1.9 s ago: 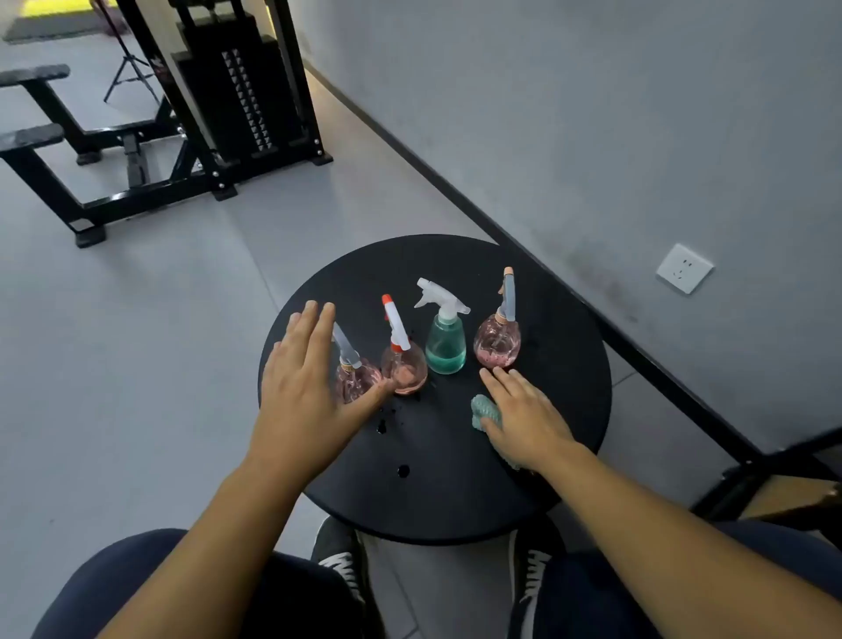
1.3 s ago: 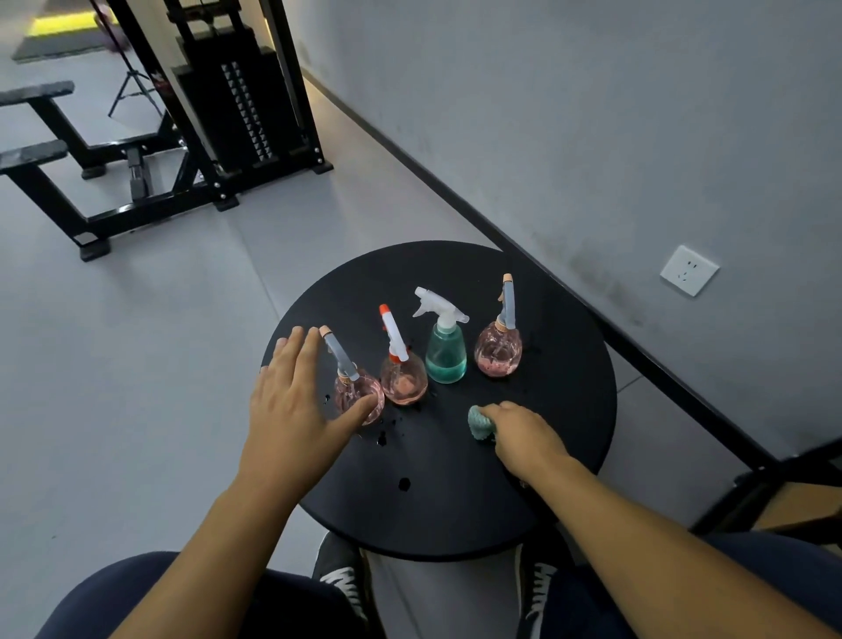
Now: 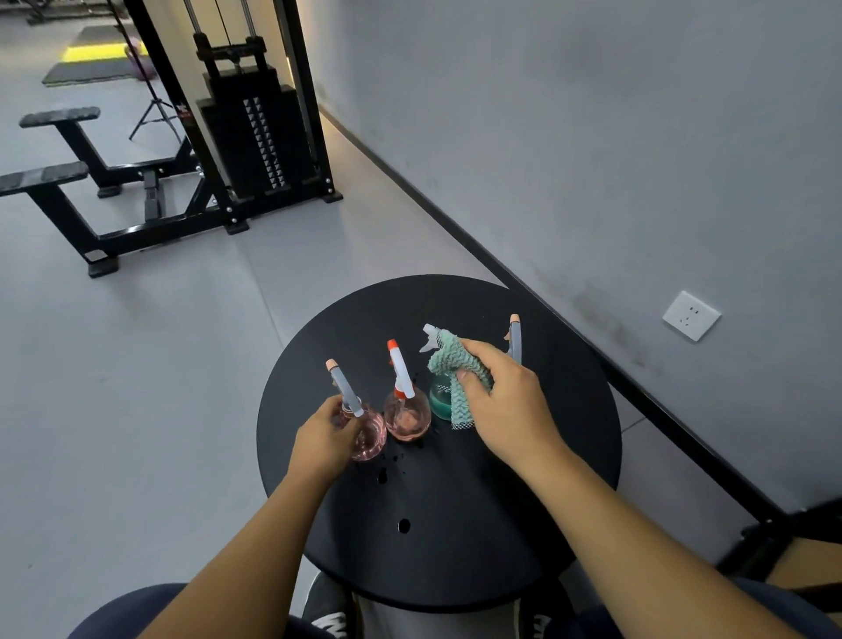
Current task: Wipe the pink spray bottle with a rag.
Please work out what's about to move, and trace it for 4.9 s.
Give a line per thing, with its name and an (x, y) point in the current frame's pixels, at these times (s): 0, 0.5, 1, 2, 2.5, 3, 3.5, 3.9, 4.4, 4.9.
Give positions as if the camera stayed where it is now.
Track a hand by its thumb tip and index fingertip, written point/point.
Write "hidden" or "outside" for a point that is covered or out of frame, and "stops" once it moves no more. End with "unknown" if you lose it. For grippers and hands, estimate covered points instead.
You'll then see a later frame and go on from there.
pink spray bottle with grey head: (360, 423) (339, 415) (370, 367) (374, 356) (365, 355) (374, 347) (379, 274) (383, 284) (384, 295) (394, 310)
teal mesh rag: (457, 372) (455, 383) (446, 361) (404, 343) (395, 375) (390, 328) (391, 235) (398, 260) (412, 300) (415, 305)
left hand: (360, 413)/(352, 402) (333, 389)/(335, 384) (348, 325)/(362, 307) (359, 306)/(385, 304) (348, 300)/(376, 294) (368, 289)/(390, 290) (373, 219)/(396, 203) (373, 218)/(400, 212) (365, 227)/(395, 222) (381, 246)/(407, 236)
right hand: (467, 370)/(458, 339) (465, 376)/(459, 343) (457, 361)/(453, 323) (411, 371)/(402, 316) (407, 406)/(399, 349) (406, 364)/(392, 306) (406, 270)/(396, 210) (417, 296)/(407, 234) (429, 338)/(422, 276) (432, 340)/(420, 282)

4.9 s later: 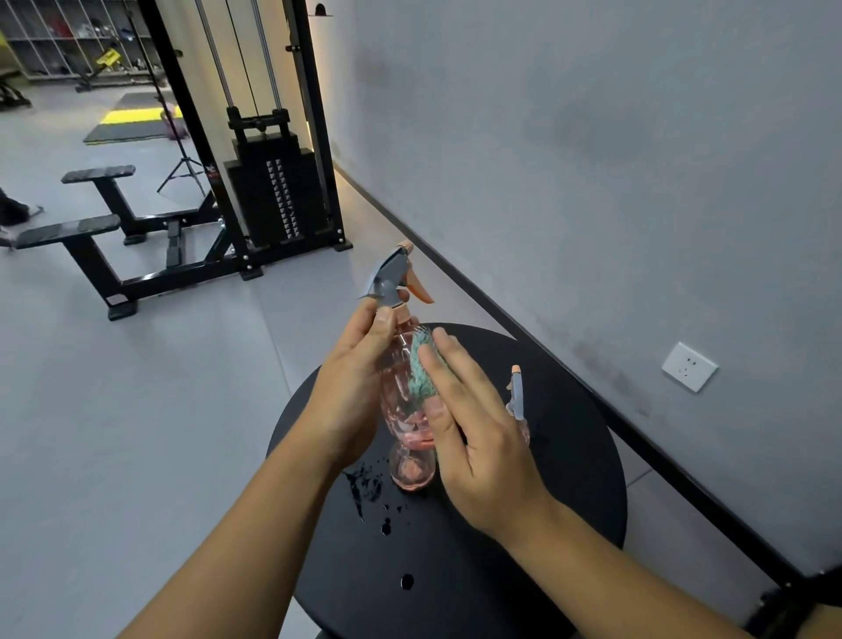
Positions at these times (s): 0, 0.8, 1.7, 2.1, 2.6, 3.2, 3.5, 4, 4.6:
pink spray bottle with grey head: (404, 370) (394, 373) (393, 381) (388, 371) (386, 384) (385, 380) (388, 383) (386, 389) (397, 402)
teal mesh rag: (422, 365) (414, 378) (415, 372) (425, 370) (410, 380) (413, 372) (413, 374) (408, 378) (410, 384)
left hand: (393, 310)/(416, 301) (387, 316)/(408, 315) (374, 314)/(408, 310) (369, 303)/(383, 319) (357, 307)/(387, 319) (369, 301)/(388, 312) (376, 305)/(393, 317) (376, 308)/(389, 327) (383, 320)/(405, 339)
right hand: (437, 395)/(427, 342) (417, 407)/(408, 359) (431, 400)/(416, 351) (439, 400)/(429, 348) (427, 412)/(412, 361) (425, 397)/(413, 347) (429, 402)/(414, 352) (424, 405)/(408, 358) (430, 409)/(415, 359)

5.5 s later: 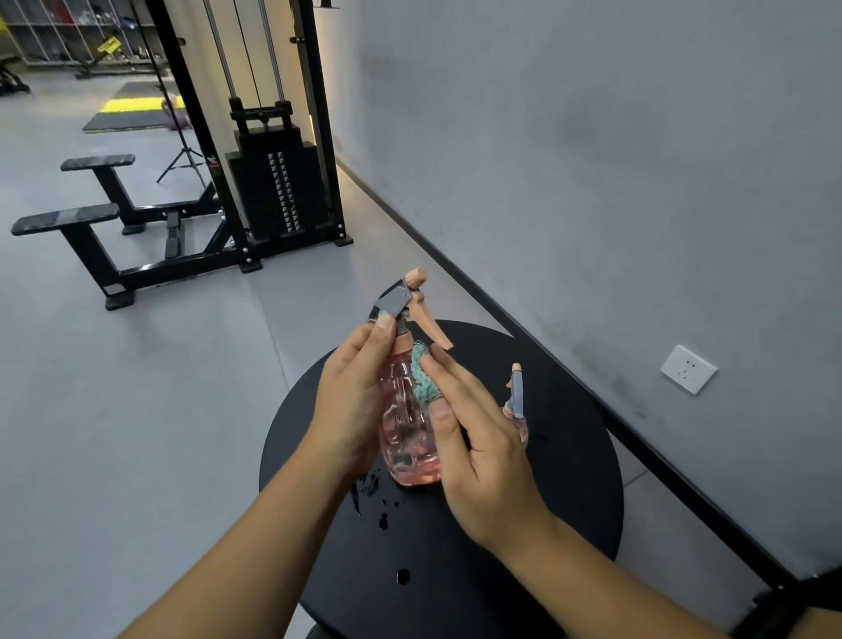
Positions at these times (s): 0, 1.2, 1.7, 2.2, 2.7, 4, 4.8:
pink spray bottle with grey head: (407, 402) (404, 398) (406, 398) (407, 398) (410, 395) (403, 382) (399, 380)
left hand: (392, 318)/(413, 338) (400, 316)/(419, 318) (405, 322)/(420, 319) (404, 318)/(423, 320) (403, 314)/(427, 317) (383, 305)/(404, 320) (384, 301)/(407, 317)
right hand: (442, 402)/(428, 353) (437, 400)/(427, 348) (440, 394)/(424, 343) (440, 392)/(426, 341) (447, 386)/(436, 333) (432, 406)/(428, 350) (435, 412)/(426, 354)

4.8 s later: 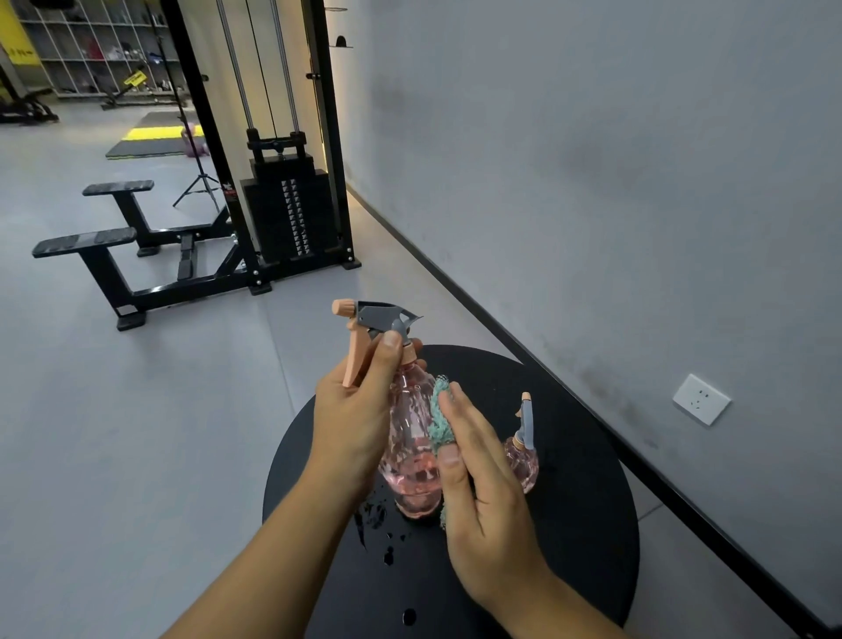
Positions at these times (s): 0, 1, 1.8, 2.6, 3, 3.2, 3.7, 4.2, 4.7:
pink spray bottle with grey head: (410, 414) (404, 412) (403, 412) (405, 410) (403, 408) (409, 412) (412, 409) (429, 420) (436, 415)
teal mesh rag: (441, 414) (428, 417) (429, 415) (439, 409) (439, 408) (438, 403) (445, 399) (463, 392) (464, 388)
left hand: (397, 334)/(419, 350) (388, 323)/(403, 345) (402, 338)/(407, 346) (400, 331)/(413, 350) (397, 332)/(408, 344) (404, 334)/(415, 351) (406, 333)/(411, 350) (446, 349)/(439, 358) (446, 357)/(443, 360)
right hand: (447, 447)/(439, 388) (437, 453)/(428, 395) (436, 449)/(429, 391) (444, 445)/(437, 387) (445, 442)/(438, 384) (445, 438)/(438, 379) (451, 427)/(449, 373) (469, 422)/(468, 370) (466, 421)/(468, 362)

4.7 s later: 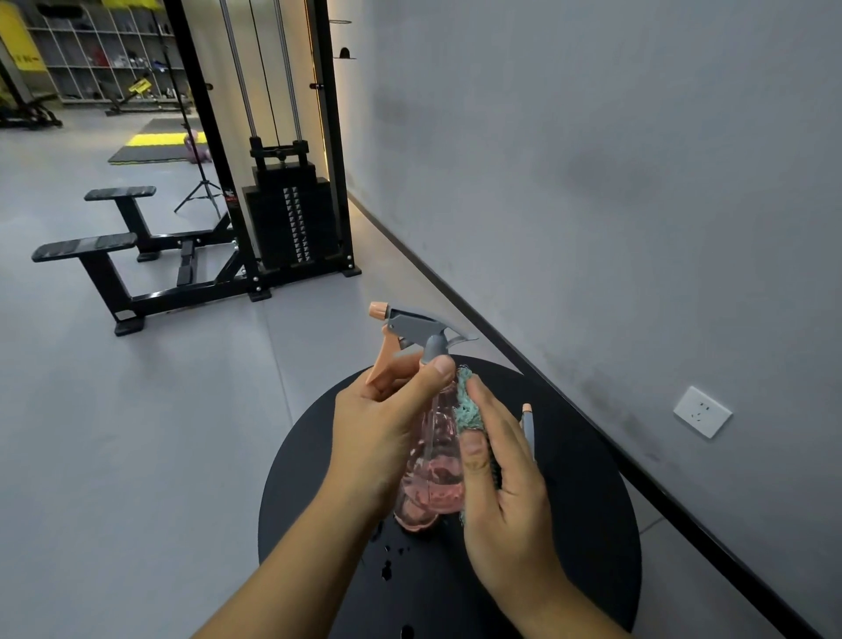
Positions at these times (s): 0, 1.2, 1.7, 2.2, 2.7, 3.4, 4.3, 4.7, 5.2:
pink spray bottle with grey head: (438, 428) (419, 432) (426, 437) (418, 430) (419, 431) (427, 445) (430, 457) (436, 472) (439, 477)
teal mesh rag: (467, 402) (442, 424) (450, 416) (444, 422) (446, 430) (453, 421) (449, 435) (455, 442) (461, 455)
left hand: (449, 370)/(446, 372) (410, 350)/(433, 364) (430, 367)/(426, 365) (416, 361)/(423, 358) (399, 349)/(417, 358) (424, 366)/(426, 371) (424, 379)/(437, 389) (433, 394)/(442, 399) (429, 408)/(441, 404)
right hand: (468, 435)/(471, 376) (448, 458)/(440, 402) (457, 450)/(449, 393) (453, 454)/(445, 398) (454, 462)/(445, 407) (463, 452)/(455, 396) (460, 460)/(451, 409) (468, 465)/(456, 417) (472, 469)/(461, 426)

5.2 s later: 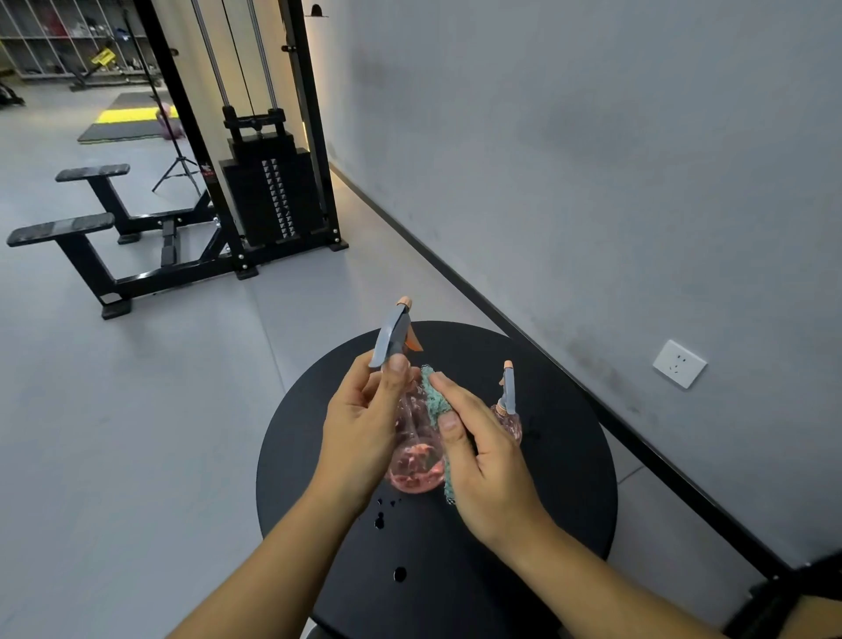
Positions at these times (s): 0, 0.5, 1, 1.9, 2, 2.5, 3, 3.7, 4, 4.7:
pink spray bottle with grey head: (414, 422) (410, 417) (432, 412) (431, 396) (428, 394) (444, 414) (441, 410) (427, 403) (430, 398) (419, 395)
teal mesh rag: (435, 402) (436, 390) (464, 383) (477, 362) (483, 361) (456, 320) (449, 319) (455, 341) (463, 334) (452, 344)
left hand: (402, 358)/(415, 355) (404, 345)/(411, 375) (432, 366)/(434, 337) (449, 436)/(438, 346) (442, 433)/(431, 343) (454, 447)/(448, 360) (447, 444)/(449, 360) (429, 436)/(432, 358) (429, 428)/(430, 357) (446, 422)/(423, 354)
right hand: (447, 415)/(434, 374) (446, 413)/(436, 369) (471, 391)/(457, 347) (492, 366)/(480, 324) (495, 364)/(488, 321) (469, 355)/(463, 304) (475, 363)/(458, 305) (484, 380)/(458, 321) (488, 376)/(466, 313) (482, 383)/(456, 323)

